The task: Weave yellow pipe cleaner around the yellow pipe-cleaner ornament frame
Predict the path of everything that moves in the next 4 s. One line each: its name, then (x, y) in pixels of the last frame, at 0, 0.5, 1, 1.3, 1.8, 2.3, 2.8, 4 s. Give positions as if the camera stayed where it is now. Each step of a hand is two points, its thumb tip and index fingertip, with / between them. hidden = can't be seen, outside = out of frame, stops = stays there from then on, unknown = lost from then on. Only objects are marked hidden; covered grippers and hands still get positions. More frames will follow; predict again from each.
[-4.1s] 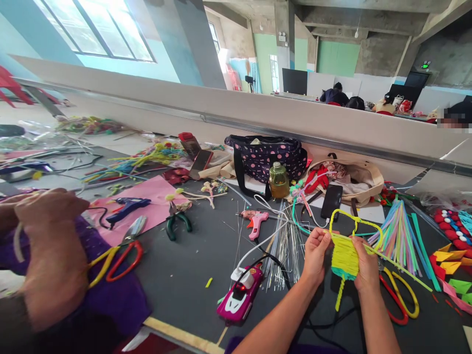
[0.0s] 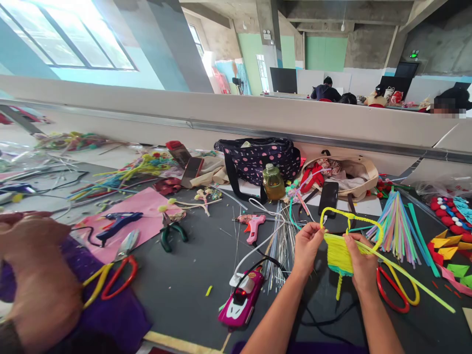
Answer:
yellow pipe-cleaner ornament frame: (341, 252) (342, 252) (341, 253) (344, 251) (345, 252) (342, 250) (347, 250) (336, 244)
long yellow pipe cleaner: (387, 261) (386, 257) (387, 261) (389, 259) (391, 260) (395, 275) (392, 263) (376, 239)
left hand: (326, 229)/(324, 231) (328, 233)/(325, 233) (324, 235)/(328, 233) (328, 238)/(331, 235) (329, 238)/(327, 238) (327, 235)/(325, 240) (325, 229)/(325, 236) (321, 226)/(321, 228)
right hand: (348, 237)/(345, 239) (349, 237)/(347, 240) (348, 238)/(346, 241) (351, 236)/(351, 239) (352, 237)/(351, 239) (350, 239)/(347, 242) (357, 234)/(356, 237) (359, 232)/(359, 236)

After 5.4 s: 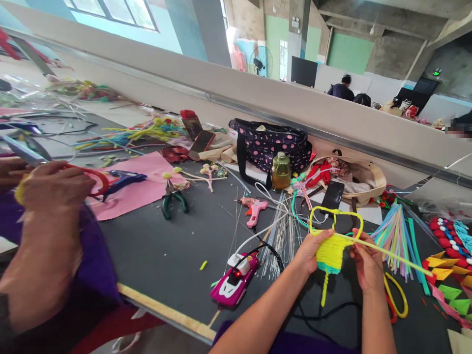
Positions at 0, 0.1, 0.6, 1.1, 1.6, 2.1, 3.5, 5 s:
yellow pipe-cleaner ornament frame: (333, 250) (332, 252) (336, 263) (336, 262) (335, 251) (337, 255) (334, 249) (338, 247)
long yellow pipe cleaner: (381, 250) (380, 254) (384, 295) (403, 243) (372, 219) (370, 238) (377, 241) (387, 247)
left hand: (335, 232)/(336, 234) (336, 233)/(338, 236) (344, 248)/(346, 247) (342, 244)/(344, 246) (337, 234)/(337, 235) (338, 237)/(338, 238) (336, 232)/(336, 233) (341, 243)/(338, 231)
right hand: (356, 242)/(356, 234) (357, 244)/(355, 234) (354, 261)/(350, 262) (355, 250)/(355, 253) (359, 241)/(359, 244) (354, 238)/(354, 242) (352, 239)/(353, 232) (363, 238)/(361, 240)

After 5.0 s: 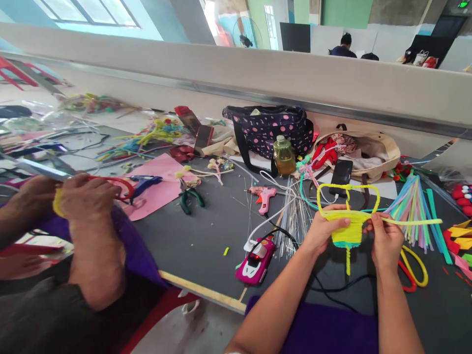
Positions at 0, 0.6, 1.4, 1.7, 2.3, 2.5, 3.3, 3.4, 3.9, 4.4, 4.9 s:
yellow pipe-cleaner ornament frame: (348, 226) (347, 226) (343, 226) (345, 231) (344, 230) (344, 229) (341, 233) (343, 233) (350, 236) (351, 237) (349, 229)
long yellow pipe cleaner: (402, 222) (386, 220) (353, 211) (355, 205) (350, 208) (346, 207) (345, 220) (346, 220) (366, 214) (368, 215) (364, 216)
left hand: (351, 223)/(347, 210) (351, 219)/(346, 211) (345, 214)/(340, 210) (348, 219)/(342, 213) (348, 221)/(342, 217) (347, 221)/(342, 216) (342, 227)/(357, 215) (343, 228)/(359, 211) (339, 226)/(360, 209) (341, 222)/(360, 212) (342, 211)/(342, 202)
right hand: (374, 216)/(373, 217) (371, 216)/(372, 219) (370, 219)/(368, 217) (371, 222)/(372, 222) (370, 224)/(371, 224) (369, 222)/(370, 224) (364, 219)/(364, 223) (366, 219)/(368, 224) (373, 218)/(375, 224) (374, 219)/(377, 226) (374, 217)/(376, 222)

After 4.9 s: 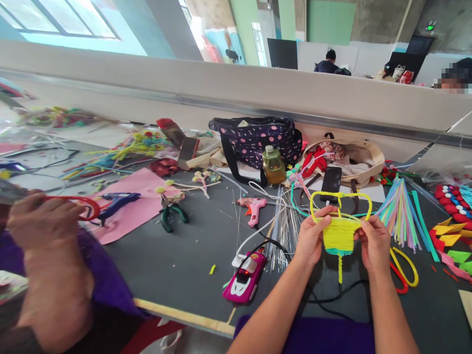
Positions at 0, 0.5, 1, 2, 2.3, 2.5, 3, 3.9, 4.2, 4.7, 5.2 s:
yellow pipe-cleaner ornament frame: (339, 234) (337, 235) (335, 232) (335, 236) (334, 237) (332, 242) (337, 230) (334, 233) (335, 236) (341, 241) (343, 241)
long yellow pipe cleaner: (353, 220) (348, 223) (347, 221) (346, 227) (343, 226) (340, 231) (348, 221) (350, 228) (353, 233) (356, 239) (357, 237)
left hand: (331, 217)/(331, 208) (328, 216)/(326, 208) (328, 216)/(317, 197) (332, 219)/(326, 217) (331, 220)/(324, 217) (329, 219)/(321, 210) (334, 221)/(333, 210) (334, 223)/(337, 216) (336, 228)/(339, 221) (344, 234)/(344, 229) (346, 234)/(346, 228)
right hand: (363, 221)/(365, 225) (355, 222)/(354, 223) (354, 223)/(353, 223) (352, 223)/(347, 221) (346, 228)/(342, 223) (345, 230)/(340, 227) (354, 221)/(350, 217) (372, 224)/(347, 219) (357, 223)/(350, 222) (350, 226)/(348, 221) (352, 223)/(351, 217)

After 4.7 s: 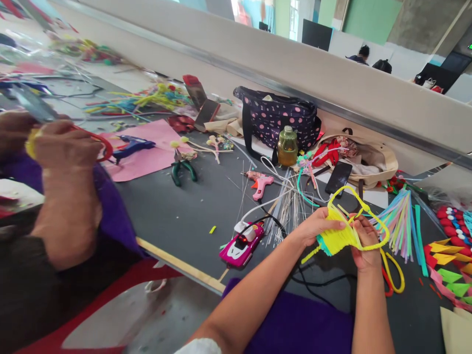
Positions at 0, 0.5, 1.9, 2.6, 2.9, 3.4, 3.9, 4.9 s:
yellow pipe-cleaner ornament frame: (341, 233) (344, 234) (338, 222) (338, 225) (337, 223) (339, 227) (335, 223) (344, 232)
long yellow pipe cleaner: (356, 235) (357, 233) (362, 224) (347, 216) (359, 222) (352, 223) (349, 218) (344, 225)
left hand: (347, 227)/(348, 223) (349, 228)/(349, 223) (342, 213)/(342, 210) (345, 213)/(342, 217) (340, 211)/(337, 213) (339, 212)/(337, 215) (335, 208)/(331, 211) (336, 217)/(350, 208)
right hand: (353, 221)/(351, 217) (356, 219)/(355, 214) (377, 222)/(371, 221) (354, 222)/(351, 218) (371, 218)/(367, 217) (356, 217)/(353, 221) (356, 218)/(354, 223) (361, 218)/(359, 224)

